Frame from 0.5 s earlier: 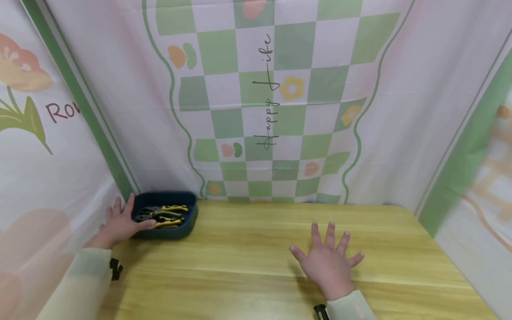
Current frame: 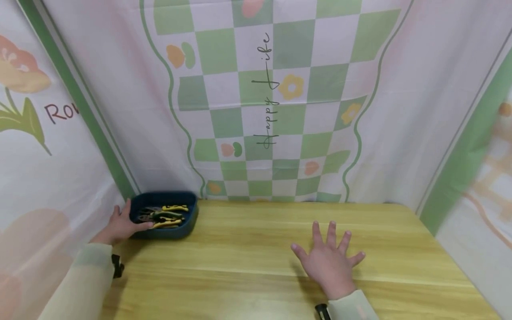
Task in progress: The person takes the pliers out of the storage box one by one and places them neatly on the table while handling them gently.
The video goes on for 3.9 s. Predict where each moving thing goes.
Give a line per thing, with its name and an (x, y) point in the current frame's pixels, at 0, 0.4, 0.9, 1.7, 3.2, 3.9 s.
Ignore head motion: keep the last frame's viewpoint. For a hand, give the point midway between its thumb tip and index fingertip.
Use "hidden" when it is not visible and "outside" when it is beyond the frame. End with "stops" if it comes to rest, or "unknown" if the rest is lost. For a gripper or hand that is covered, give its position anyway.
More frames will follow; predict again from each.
dark blue storage box: (162, 215) (161, 215) (169, 220) (178, 227) (219, 235) (248, 244)
yellow and black pliers: (164, 224) (164, 224) (172, 229) (177, 238) (218, 248) (245, 257)
green-handled pliers: (158, 216) (158, 216) (167, 220) (176, 227) (215, 238) (241, 246)
left hand: (151, 211) (151, 215) (163, 220) (159, 228) (199, 237) (225, 246)
right hand: (315, 233) (313, 233) (311, 235) (313, 236) (322, 235) (328, 233)

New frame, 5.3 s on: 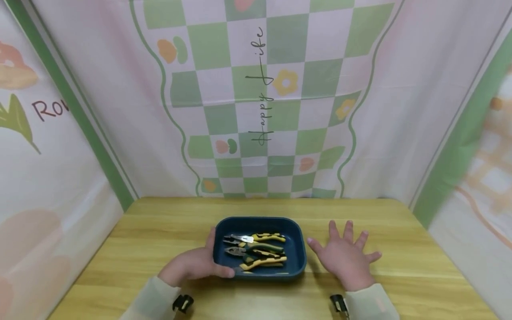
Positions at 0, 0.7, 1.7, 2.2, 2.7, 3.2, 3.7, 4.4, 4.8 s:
dark blue storage box: (259, 248) (268, 257) stops
yellow and black pliers: (258, 264) (266, 276) (266, 276) (266, 276) (266, 276) (265, 275) (263, 278) (262, 277) (262, 273)
green-handled pliers: (253, 252) (261, 261) stops
left hand: (233, 249) (238, 258) (240, 258) unknown

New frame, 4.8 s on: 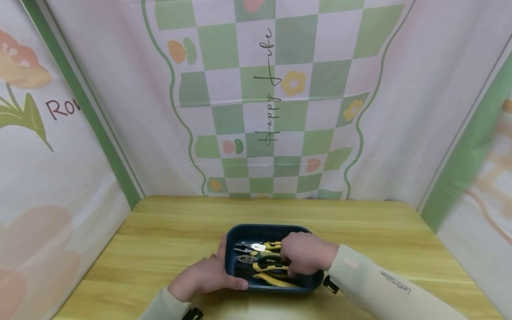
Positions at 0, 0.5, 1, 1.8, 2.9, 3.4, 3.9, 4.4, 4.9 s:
yellow and black pliers: (267, 274) (270, 260) (274, 244) (325, 211) (340, 260) (339, 261) (345, 269) (352, 277) (389, 284)
right hand: (302, 271) (301, 263) (305, 256) (347, 230) (366, 276) (342, 262) unknown

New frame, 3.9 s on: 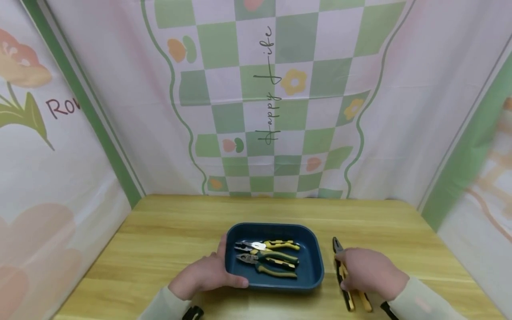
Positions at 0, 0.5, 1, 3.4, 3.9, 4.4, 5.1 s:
yellow and black pliers: (346, 268) (352, 276) (389, 283) hidden hidden (465, 285) (465, 285)

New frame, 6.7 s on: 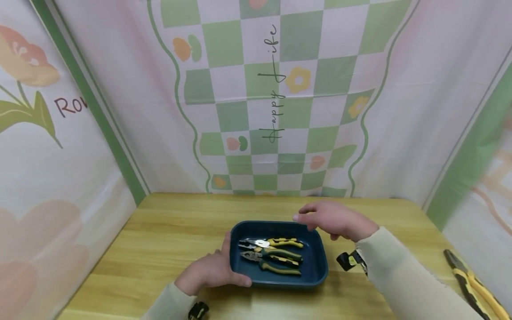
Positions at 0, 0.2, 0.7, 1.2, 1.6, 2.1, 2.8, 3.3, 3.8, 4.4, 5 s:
green-handled pliers: (270, 260) (270, 260) (270, 260) (270, 260) (270, 260) (268, 261) (265, 247) (266, 225) (280, 214) (314, 206) (339, 231)
right hand: (304, 216) (299, 224) (293, 239) (298, 261) (301, 258) (296, 259) (295, 250) (298, 235) (309, 227) (336, 225) (363, 244)

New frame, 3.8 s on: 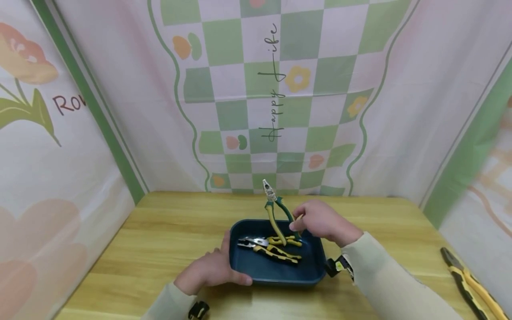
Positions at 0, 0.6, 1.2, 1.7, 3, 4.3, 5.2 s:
green-handled pliers: (279, 212) (313, 205) (338, 230) (335, 243) (339, 257) (415, 276) (432, 277)
right hand: (308, 225) (335, 223) (362, 242) (360, 254) (343, 258) (416, 273) (434, 271)

